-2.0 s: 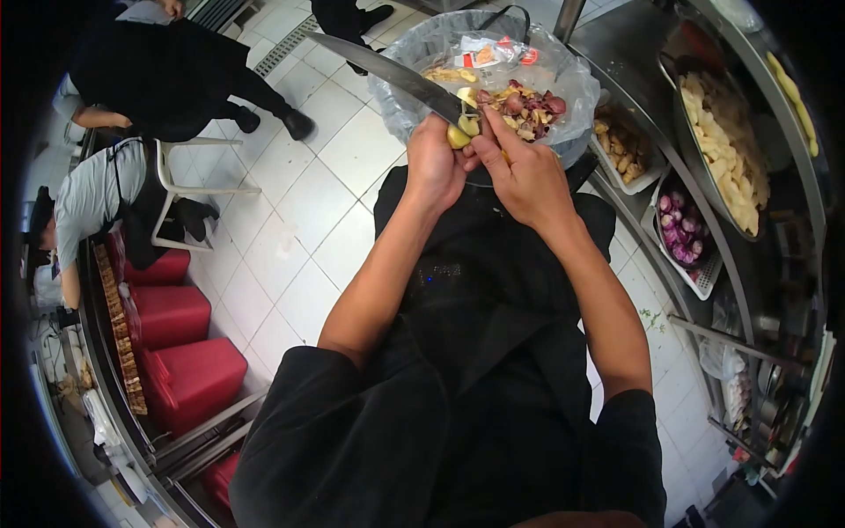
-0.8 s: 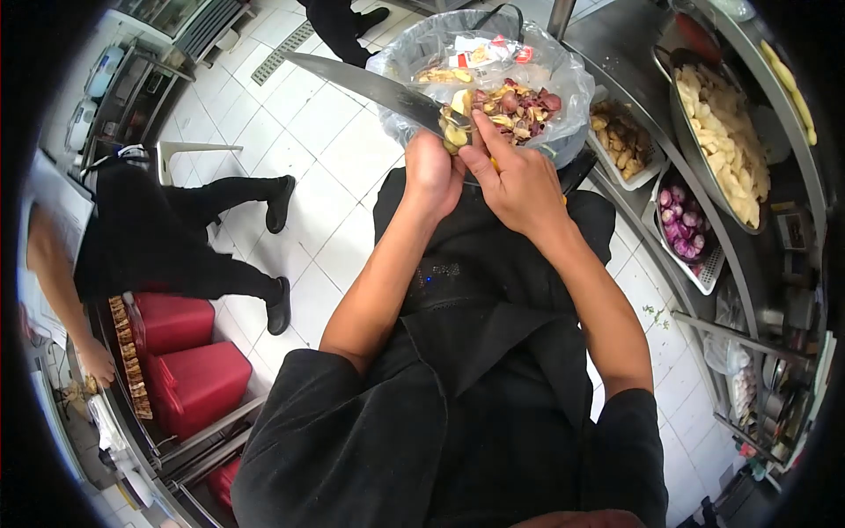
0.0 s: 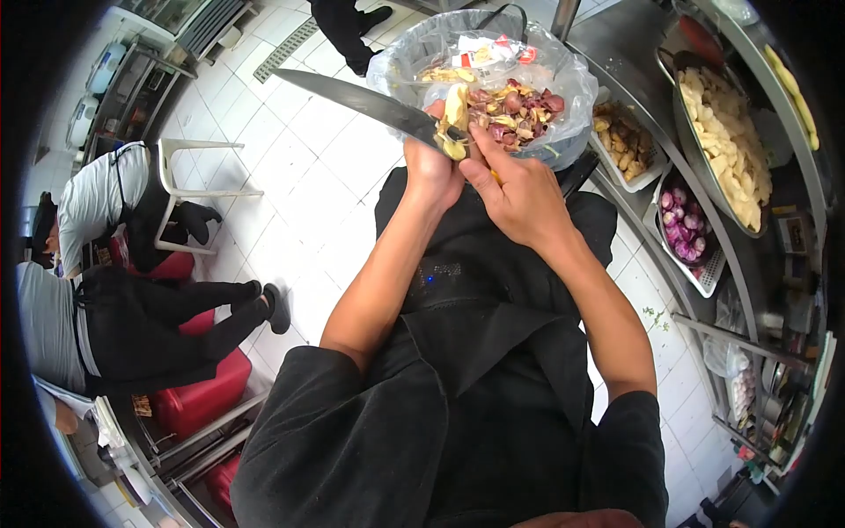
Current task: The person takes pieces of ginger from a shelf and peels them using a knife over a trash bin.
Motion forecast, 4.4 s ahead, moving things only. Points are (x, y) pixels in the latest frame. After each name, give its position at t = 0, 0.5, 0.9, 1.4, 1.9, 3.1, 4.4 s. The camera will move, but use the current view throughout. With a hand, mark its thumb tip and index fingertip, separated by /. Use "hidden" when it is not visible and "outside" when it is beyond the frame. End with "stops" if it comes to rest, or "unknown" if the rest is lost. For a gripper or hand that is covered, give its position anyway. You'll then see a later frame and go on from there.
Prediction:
large knife with orange handle: (416, 124) (412, 121) (428, 100) (425, 101) (425, 100) (414, 116) (427, 101)
left hand: (433, 102)/(458, 101) (433, 104)/(455, 103) (446, 117)/(469, 103) (443, 118)/(466, 108) (440, 113)/(463, 101) (431, 101)/(450, 96) (439, 110)/(465, 98)
right hand: (465, 166)/(479, 129) (466, 166)/(477, 126) (474, 147)/(488, 112) (473, 145)/(487, 114) (472, 148)/(486, 118) (468, 162)/(479, 125) (475, 151)/(490, 131)

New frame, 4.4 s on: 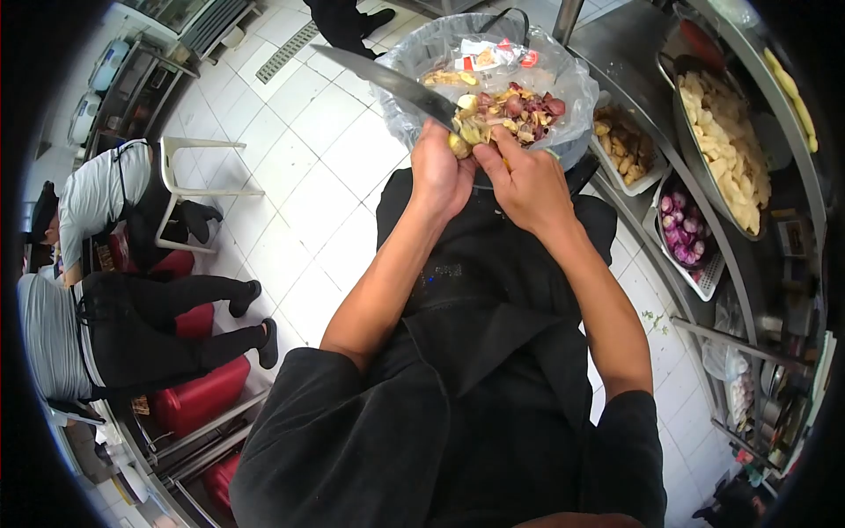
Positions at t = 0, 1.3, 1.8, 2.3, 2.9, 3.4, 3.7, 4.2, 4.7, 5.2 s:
large knife with orange handle: (430, 103) (442, 91) (426, 114) (440, 94) (442, 96) (429, 106) (416, 124) (425, 108) (416, 117) (422, 110)
piece of ginger: (461, 132) (458, 131) (458, 116) (459, 132) (462, 134) (456, 118) (454, 112) (456, 128) (458, 114) (462, 119)
right hand: (477, 153)/(492, 133) (485, 138)/(494, 119) (474, 154)/(486, 132) (489, 142)/(491, 126) (489, 136)/(497, 120) (483, 151)/(490, 135) (466, 167)/(480, 135) (474, 152)/(488, 127) (471, 159)/(483, 136) (475, 152)/(488, 127)

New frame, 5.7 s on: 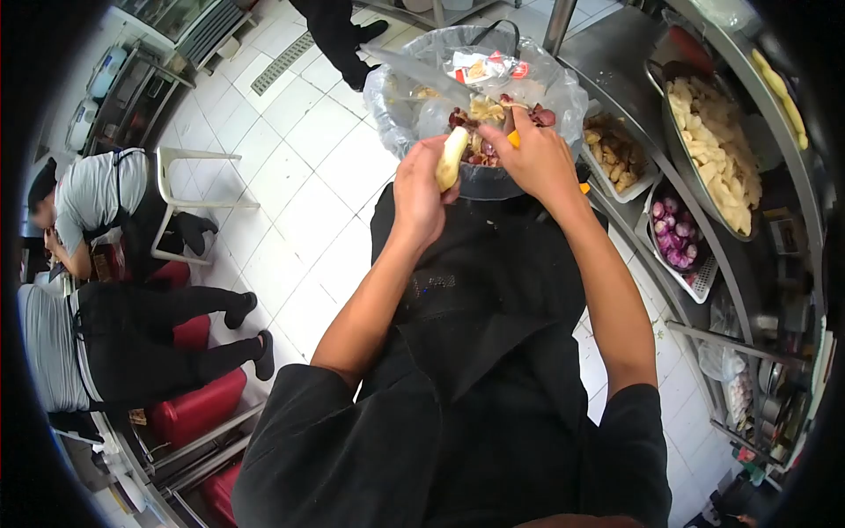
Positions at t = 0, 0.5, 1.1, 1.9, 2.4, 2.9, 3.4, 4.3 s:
large knife with orange handle: (456, 92) (508, 102) (609, 144) (561, 109) (551, 100) (503, 108) (463, 136) (499, 112)
piece of ginger: (452, 156) hidden hidden (532, 150) (445, 85) (493, 136) (485, 138) (471, 142)
left hand: (443, 144)/(456, 137) (509, 179)/(541, 105) (480, 132)/(470, 65) (535, 141)/(543, 70) (435, 65)/(448, 66) (482, 142)/(487, 124) (493, 156)/(497, 134) (488, 151)/(474, 141)
right hand: (488, 132)/(516, 116) (550, 142)/(563, 104) (632, 194)/(658, 128) (588, 147)/(592, 87) (554, 128)/(559, 124) (519, 156)/(527, 135) (498, 183)/(518, 151) (532, 152)/(533, 146)

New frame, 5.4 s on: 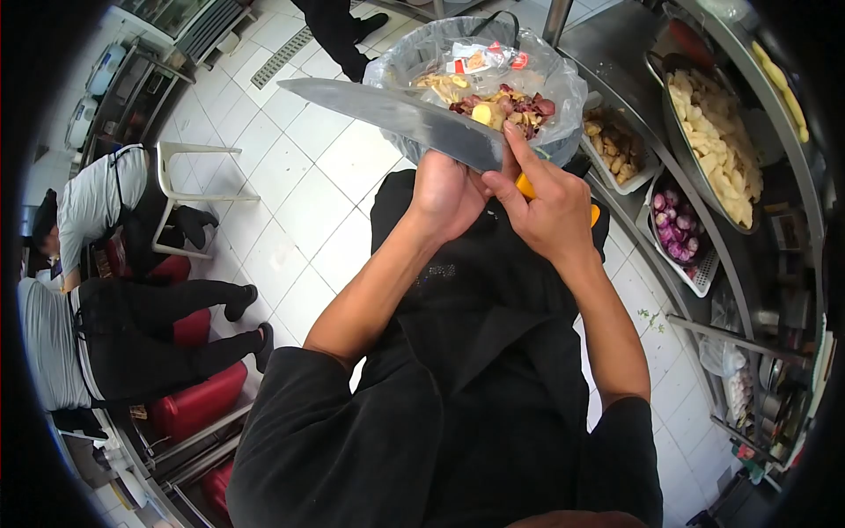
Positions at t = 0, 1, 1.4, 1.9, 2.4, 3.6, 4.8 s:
large knife with orange handle: (456, 137) (480, 82) (450, 105) (443, 117) (467, 96) (439, 126) (479, 93)
piece of ginger: (486, 117) (478, 149) (462, 148) (461, 163) (453, 133) (455, 157) (456, 138)
left hand: (459, 115)/(500, 111) (453, 130)/(495, 139) (453, 125)/(477, 120) (463, 137)/(474, 117) (434, 119)/(466, 116) (450, 131)/(471, 117) (443, 129)/(464, 116)
right hand: (488, 180)/(509, 125) (505, 120)/(503, 112) (485, 147)/(490, 118) (472, 156)/(488, 119) (490, 128)/(489, 117) (466, 161)/(489, 120) (498, 122)/(491, 132)

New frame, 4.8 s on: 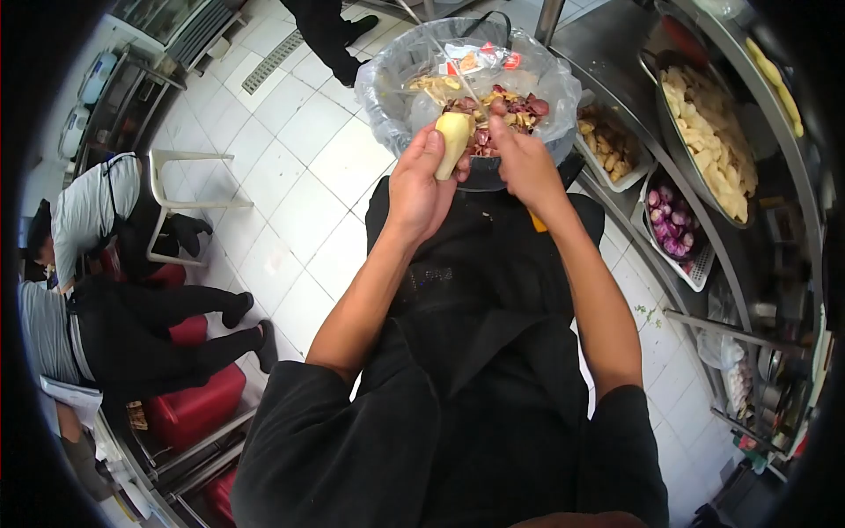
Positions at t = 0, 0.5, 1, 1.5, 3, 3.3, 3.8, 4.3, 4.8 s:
large knife with orange handle: (473, 95) (433, 119) (435, 115) (463, 88) (439, 102) (467, 96) (421, 133) (423, 130) (441, 98)
piece of ginger: (452, 141) (454, 154) (450, 158) (439, 130) (444, 145) (440, 139) (445, 120) (441, 159) (427, 145)
left hand: (438, 132)/(459, 119) (443, 128)/(463, 111) (436, 131)/(457, 119) (419, 113)/(453, 106) (427, 129)/(452, 128) (423, 121)/(455, 125) (425, 120)/(454, 108) (427, 126)/(453, 118) (410, 124)/(441, 126)
right hand: (493, 124)/(486, 134) (461, 160)/(481, 124) (466, 151)/(479, 128) (491, 124)/(495, 109) (470, 148)/(487, 128) (491, 131)/(496, 120) (454, 171)/(475, 123) (452, 168)/(475, 123) (476, 134)/(482, 121)

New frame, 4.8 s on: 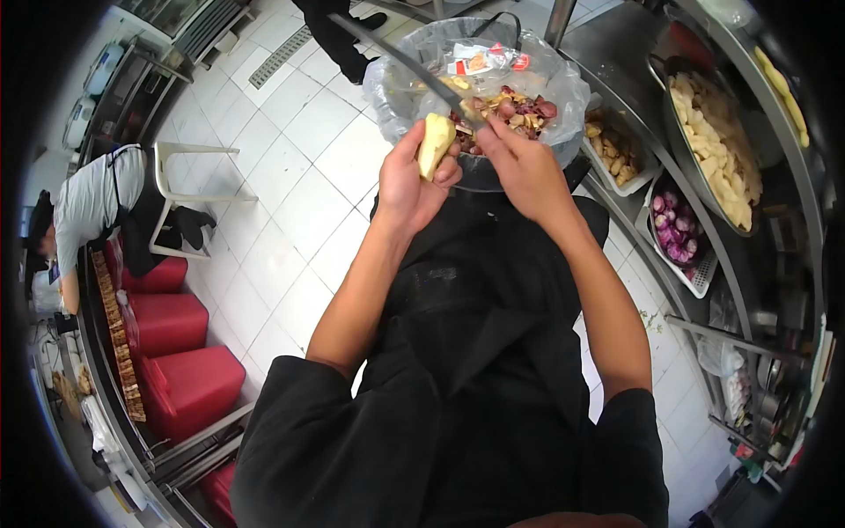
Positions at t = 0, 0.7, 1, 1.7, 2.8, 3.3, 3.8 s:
large knife with orange handle: (450, 98) (459, 91) (492, 112) (611, 176) (639, 301) (637, 267) (632, 238)
piece of ginger: (436, 144) (445, 149) (479, 164) (492, 140) hidden hidden (794, 115)
left hand: (418, 123)/(450, 125) (429, 125)/(455, 135) (475, 156)/(472, 117) (496, 142)/(503, 76) unknown
right hand: (485, 134)/(491, 122) (483, 130)/(497, 116) (497, 137)/(530, 104) (620, 220)/(655, 159) (617, 330)/(634, 321) unknown

